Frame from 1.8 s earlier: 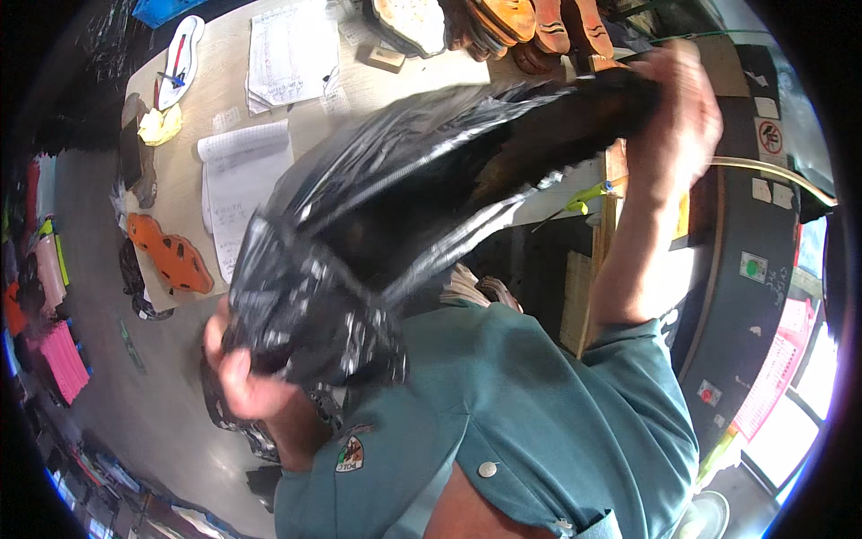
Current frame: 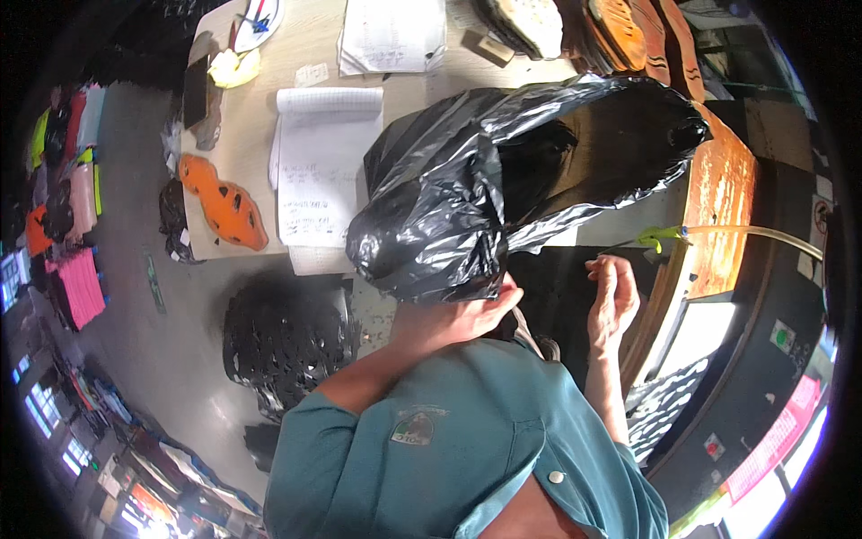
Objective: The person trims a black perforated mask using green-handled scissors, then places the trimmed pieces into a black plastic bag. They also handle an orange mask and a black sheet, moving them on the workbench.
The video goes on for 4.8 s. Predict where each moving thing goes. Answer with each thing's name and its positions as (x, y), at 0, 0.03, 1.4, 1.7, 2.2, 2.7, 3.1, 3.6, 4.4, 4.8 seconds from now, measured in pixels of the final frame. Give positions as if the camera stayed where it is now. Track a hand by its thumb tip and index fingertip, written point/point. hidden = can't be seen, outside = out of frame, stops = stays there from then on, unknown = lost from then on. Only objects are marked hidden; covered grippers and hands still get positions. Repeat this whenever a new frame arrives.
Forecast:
orange cutting die: hidden hidden (605, 492) (605, 492) (605, 480) (602, 486) (606, 507) (635, 458) (660, 437) (683, 400)
black perforated sheet: (663, 404) (663, 404) (663, 404) (663, 404) (631, 420) (628, 415) (628, 429) (637, 444) stops
left hand: (507, 296)/(500, 288) (514, 298)/(507, 292) outside (669, 445)/(665, 441) (647, 434)/(661, 415) (652, 427)/(649, 416) (600, 459)/(597, 455) (604, 477)/(613, 473) (675, 374)/(683, 370) (674, 373)/(678, 371)
right hand: (606, 261)/(596, 259) (599, 264)/(590, 264) (619, 432)/(618, 433) (605, 474)/(610, 483) (582, 475)/(596, 484) (585, 485)/(598, 486) (594, 517)/(598, 503) (607, 464)/(628, 461) (625, 446)/(647, 441) (657, 395)/(677, 397)

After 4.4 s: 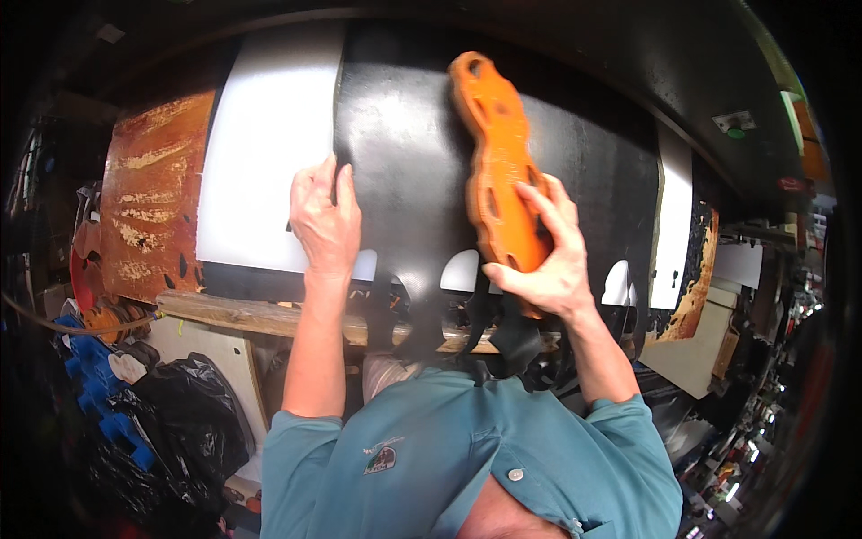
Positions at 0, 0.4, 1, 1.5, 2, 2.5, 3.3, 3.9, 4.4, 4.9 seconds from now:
orange cutting die: (501, 168) (398, 133) (397, 160) (404, 153) (400, 146) (395, 155) (391, 165) (380, 195) stops
green air gun with hose: (167, 322) (167, 322) (167, 322) (167, 322) (102, 364) hidden hidden hidden hidden hidden
sliding tray with white cutting board: (267, 155) (267, 155) (267, 155) (267, 155) (267, 155) (267, 155) (267, 155) (259, 200) (261, 234) (262, 289)
left hand: (345, 173)/(334, 157) (342, 177)/(342, 164) (331, 189)/(334, 170) (153, 315)/(146, 319) (67, 383)/(75, 371) unknown
right hand: (493, 275)/(520, 192) (386, 207)/(407, 137) (414, 262)/(431, 172) (421, 244)/(433, 158) (418, 245)/(426, 165) (409, 248)/(418, 167) (405, 256)/(427, 163) (442, 258)/(469, 190) (723, 290)/(702, 280) (564, 289)/(571, 300)

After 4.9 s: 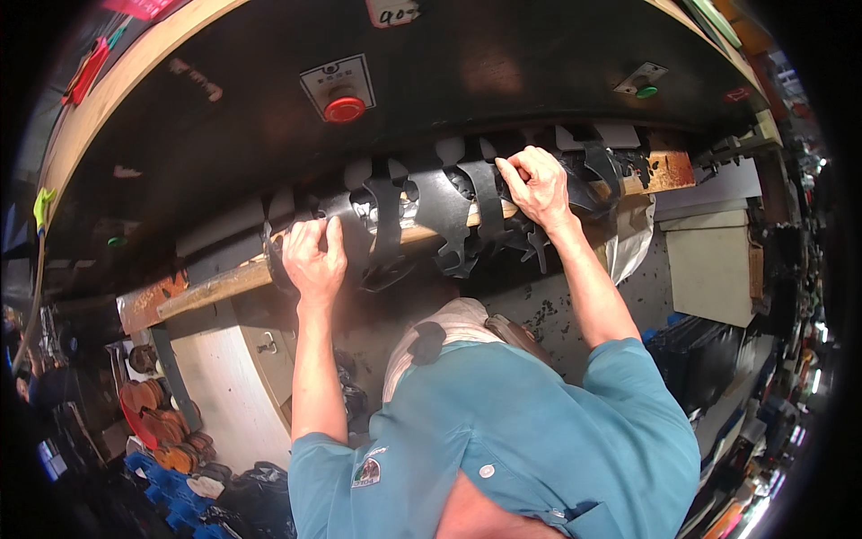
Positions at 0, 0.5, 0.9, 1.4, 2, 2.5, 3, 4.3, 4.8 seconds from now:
orange cutting die: (303, 143) (303, 143) (303, 143) (305, 100) (369, 66) (391, 74) (387, 77) (379, 114) hidden
sliding tray with white cutting board: (222, 236) (221, 241) (218, 198) (224, 155) (224, 155) (224, 155) (224, 155) (217, 184) (220, 220)
left hand: (333, 220)/(327, 228) (338, 217)/(332, 229) (352, 224)/(345, 234) (278, 150)/(271, 121) (321, 153)/(296, 126) (319, 151)/(294, 123) (318, 79)/(311, 63) (375, 221)/(371, 222) (359, 215)/(358, 219)
right hand: (502, 164)/(515, 172) (485, 187)/(506, 192) (521, 149)/(527, 166) (301, 154)/(315, 91) (391, 96)/(398, 63) (404, 131)/(407, 73) (400, 141)/(397, 84) (393, 166)/(393, 91) (610, 54)/(608, 56)

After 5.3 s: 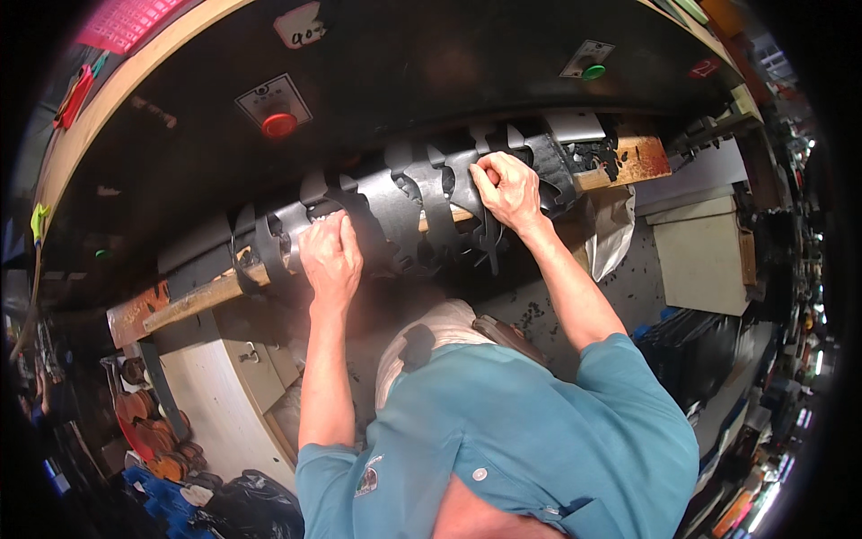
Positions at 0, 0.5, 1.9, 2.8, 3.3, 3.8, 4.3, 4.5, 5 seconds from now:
orange cutting die: hidden hidden (344, 105) (340, 100) (344, 100) (338, 99) (408, 69) (438, 77) (422, 91)
sliding tray with white cutting board: (195, 249) (192, 239) (200, 166) stops
left hand: (346, 223)/(342, 211) (352, 221)/(351, 226) (306, 132)/(305, 129) (303, 130)/(304, 128) (302, 130)/(304, 126) (306, 131)/(302, 110) (313, 129)/(306, 111) (333, 128)/(321, 103) (333, 130)/(323, 104)
right hand: (476, 167)/(485, 170) (481, 164)/(486, 167) (369, 120)/(370, 98) (364, 114)/(373, 110) (610, 57)/(569, 42) (340, 148)/(349, 89) (429, 92)/(426, 67) (434, 111)/(444, 65) (425, 124)/(420, 78)

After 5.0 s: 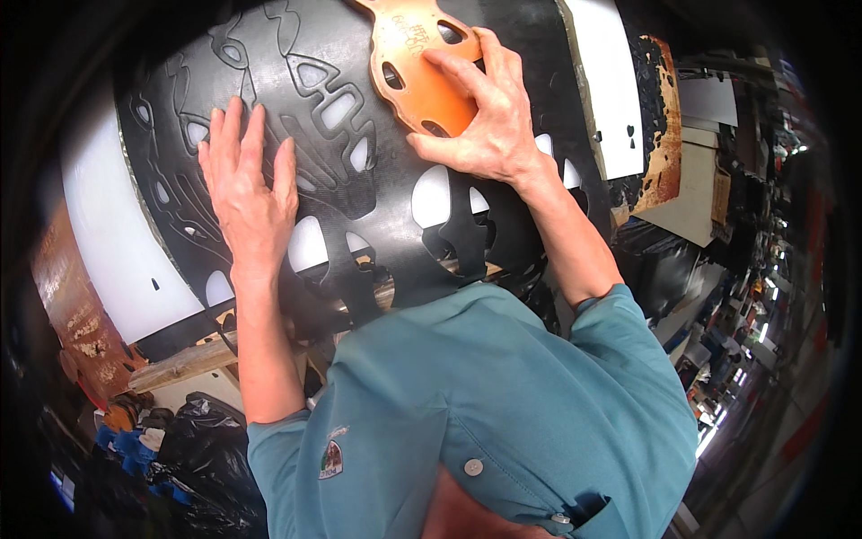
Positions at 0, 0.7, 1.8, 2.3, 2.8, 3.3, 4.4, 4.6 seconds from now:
orange cutting die: (424, 65) (418, 79) hidden hidden (393, 88) (392, 48) (621, 61) (604, 59)
sliding tray with white cutting board: (119, 243) (127, 261) (172, 347) (169, 337) (124, 260) (116, 233) stops
left hand: (284, 142)/(263, 104) (402, 269)/(398, 276) (367, 241)/(357, 253) (372, 249)/(365, 267) (379, 263)/(375, 281) (362, 170)/(353, 159) (570, 139)/(572, 104) (587, 245)/(586, 228)
right hand: (428, 132)/(430, 58) (462, 142)/(496, 89) (552, 171)/(558, 173) (565, 168)/(563, 169) (514, 68)/(517, 61) (413, 143)/(434, 42) (651, 115)/(622, 58) (629, 118)/(614, 57)

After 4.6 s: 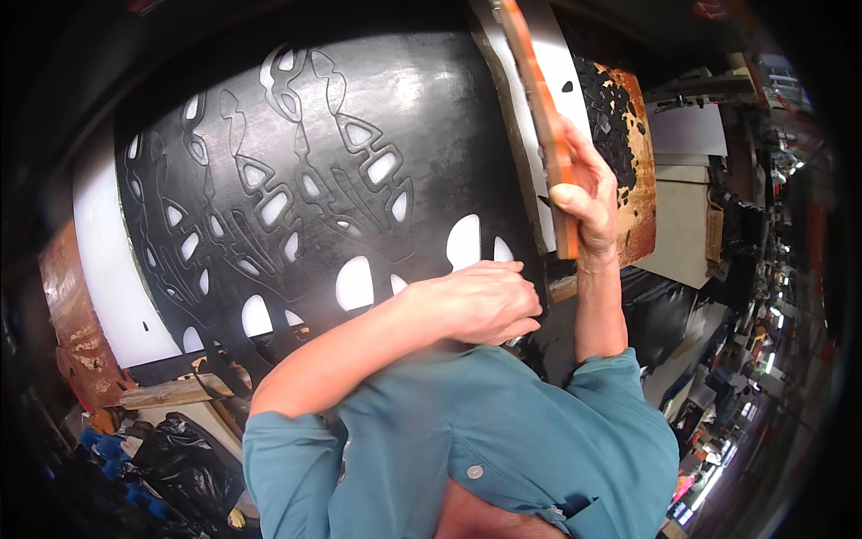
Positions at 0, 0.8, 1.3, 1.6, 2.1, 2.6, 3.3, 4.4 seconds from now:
orange cutting die: (544, 121) (439, 101) (441, 118) (442, 131) (452, 156) hidden hidden (424, 110)
sliding tray with white cutting board: (114, 269) (114, 269) (114, 269) (120, 298) (125, 313) (145, 352) (164, 392) (117, 276)
left hand: (522, 321)/(525, 303) (376, 193)/(372, 161) (490, 318)/(467, 303) (495, 310)/(474, 313) (453, 316)/(451, 313) (442, 298)/(439, 297) (455, 305)/(444, 301) (387, 165)/(388, 136)
right hand: (551, 192)/(551, 119) (442, 178)/(450, 98) (459, 191)/(488, 126) (459, 196)/(490, 130) (502, 158)/(516, 131) (600, 156)/(595, 164) (511, 231)/(514, 228) (433, 192)/(472, 111)

